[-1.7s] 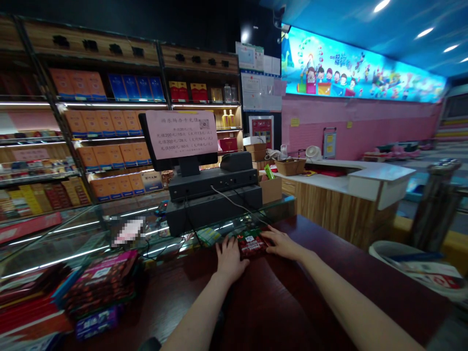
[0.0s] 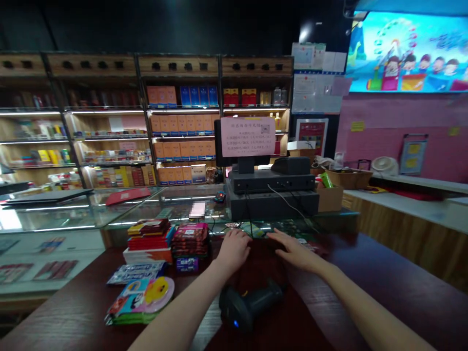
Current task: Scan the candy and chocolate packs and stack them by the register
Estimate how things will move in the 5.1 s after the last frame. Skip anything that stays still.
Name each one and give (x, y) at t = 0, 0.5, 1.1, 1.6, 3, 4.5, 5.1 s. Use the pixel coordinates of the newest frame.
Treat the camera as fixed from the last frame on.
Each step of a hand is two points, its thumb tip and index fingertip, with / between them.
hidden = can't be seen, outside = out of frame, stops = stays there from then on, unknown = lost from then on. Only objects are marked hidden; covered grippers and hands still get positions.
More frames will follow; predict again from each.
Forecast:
pink and brown chocolate pack: (190, 233) (190, 233) (190, 233) (191, 233) (191, 238) (231, 243) (232, 247)
left hand: (249, 248)/(253, 244) (203, 242)/(205, 236) (193, 242)/(185, 225) (193, 241)/(183, 226) (184, 247)/(182, 231) (214, 258)/(219, 240) (219, 256)/(222, 246)
right hand: (279, 252)/(266, 236) (236, 252)/(225, 238) (210, 246)/(203, 232) (206, 244)/(201, 233) (205, 249)/(202, 235) (247, 258)/(244, 241) (251, 252)/(245, 246)

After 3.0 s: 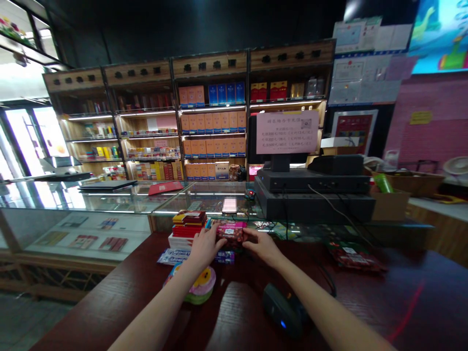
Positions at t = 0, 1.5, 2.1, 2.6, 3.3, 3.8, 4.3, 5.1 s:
pink and brown chocolate pack: (230, 231) (271, 241) (274, 246) (275, 250) (277, 251) (277, 253) (274, 252) (258, 238)
left hand: (224, 239)/(220, 224) (253, 254)/(258, 237) (258, 253)/(261, 243) (259, 250)/(259, 240) (268, 268)/(266, 232) (269, 271)/(267, 236) (264, 268)/(264, 237) (249, 253)/(246, 227)
right hand: (244, 244)/(239, 230) (288, 260)/(284, 241) (294, 254)/(286, 247) (295, 249)/(292, 254) (296, 247)/(292, 251) (294, 247)/(291, 251) (294, 247)/(288, 245) (316, 325)/(285, 285)

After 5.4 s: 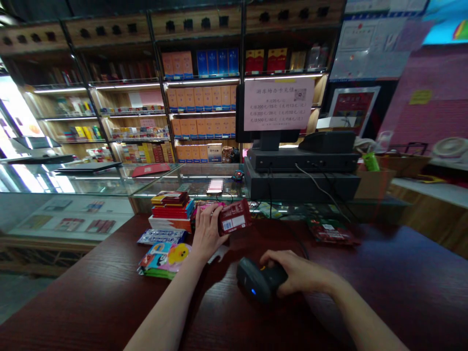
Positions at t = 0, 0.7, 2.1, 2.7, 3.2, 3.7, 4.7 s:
pink and brown chocolate pack: (233, 217) (234, 217) (236, 219) (247, 224) (252, 230) (252, 228) (258, 221)
black handheld barcode scanner: (262, 280) (266, 255) (263, 275) (267, 274) stops
left hand: (227, 230)/(222, 206) (224, 231)/(223, 207) (228, 232)/(225, 207) (233, 236)/(234, 212) (238, 239)/(242, 216) (237, 238)/(240, 210) (235, 237)/(243, 214)
right hand: (282, 296)/(262, 269) (281, 272)/(266, 252) (281, 292)/(261, 263) (273, 231)/(269, 223) (269, 230)/(267, 230) (270, 230)/(269, 232) (268, 228)/(267, 224)

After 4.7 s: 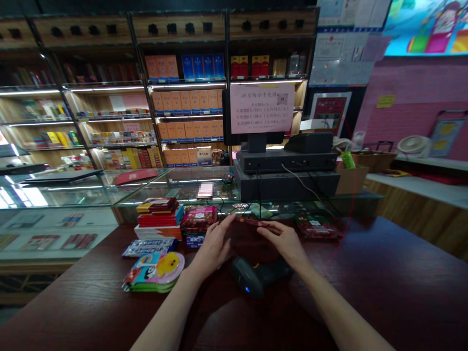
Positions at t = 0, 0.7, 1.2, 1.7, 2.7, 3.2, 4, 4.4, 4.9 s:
pink and brown chocolate pack: (249, 222) (242, 220) (246, 219) (291, 212) (317, 220) (317, 221) (318, 223) (319, 222) (313, 222)
left hand: (227, 240)/(233, 217) (229, 236)/(219, 209) (232, 235)/(228, 210) (276, 224)/(283, 202) (311, 230)/(311, 210) (310, 232)/(309, 212) (312, 234)/(306, 213) (304, 234)/(304, 215) (279, 229)/(284, 222)
right hand: (258, 229)/(258, 225) (256, 235)/(258, 216) (263, 233)/(261, 214) (309, 229)/(305, 210) (338, 233)/(329, 217) (337, 233)/(328, 218) (335, 235)/(327, 218) (339, 233)/(329, 216) (314, 232)/(302, 216)

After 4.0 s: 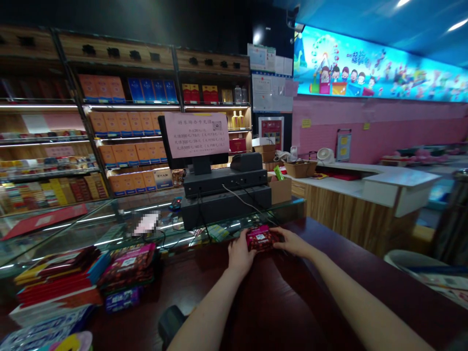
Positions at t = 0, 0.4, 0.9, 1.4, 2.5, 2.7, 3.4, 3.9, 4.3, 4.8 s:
pink and brown chocolate pack: (129, 261) (129, 261) (129, 261) (129, 261) (129, 261) (129, 261) (129, 265) (136, 265) (159, 259) (182, 257)
left hand: (254, 252)/(248, 231) (245, 254)/(245, 233) (217, 258)/(223, 248) (170, 268)/(177, 259) (93, 283)/(112, 269) (89, 285)/(108, 272) (94, 285)/(109, 271) (99, 286)/(114, 272) (127, 273)/(136, 265) (153, 269)/(160, 263)
right hand: (274, 246)/(268, 230) (275, 244)/(268, 229) (253, 250)/(244, 235) (210, 264)/(203, 247) (154, 272)/(141, 257) (151, 271)/(143, 253) (145, 274)/(142, 258) (156, 267)/(150, 259) (182, 257)/(173, 254) (199, 256)/(200, 261)

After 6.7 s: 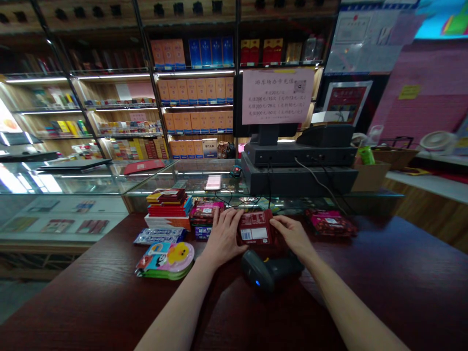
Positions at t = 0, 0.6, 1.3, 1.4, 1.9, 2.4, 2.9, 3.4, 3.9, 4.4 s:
pink and brown chocolate pack: (254, 227) (248, 223) (242, 220) (242, 219) (236, 218) (234, 215) (234, 214) (233, 215) (234, 215) (237, 216)
black handheld barcode scanner: (268, 271) (268, 271) (268, 271) (269, 269) (267, 268) (274, 250) (273, 252) (272, 252) (270, 263) (267, 268)
left hand: (245, 243)/(245, 211) (241, 240)/(239, 212) (234, 234)/(232, 209) (233, 234)/(231, 209) (229, 231)/(227, 206) stops
right hand: (270, 219)/(267, 222) (272, 218)/(269, 214) (286, 277)/(274, 245) (287, 288)/(270, 247) (282, 279)/(267, 252) (287, 266)/(271, 241) (288, 269)/(271, 246) (287, 270)/(272, 245) (286, 281)/(268, 252) (281, 290)/(266, 255)

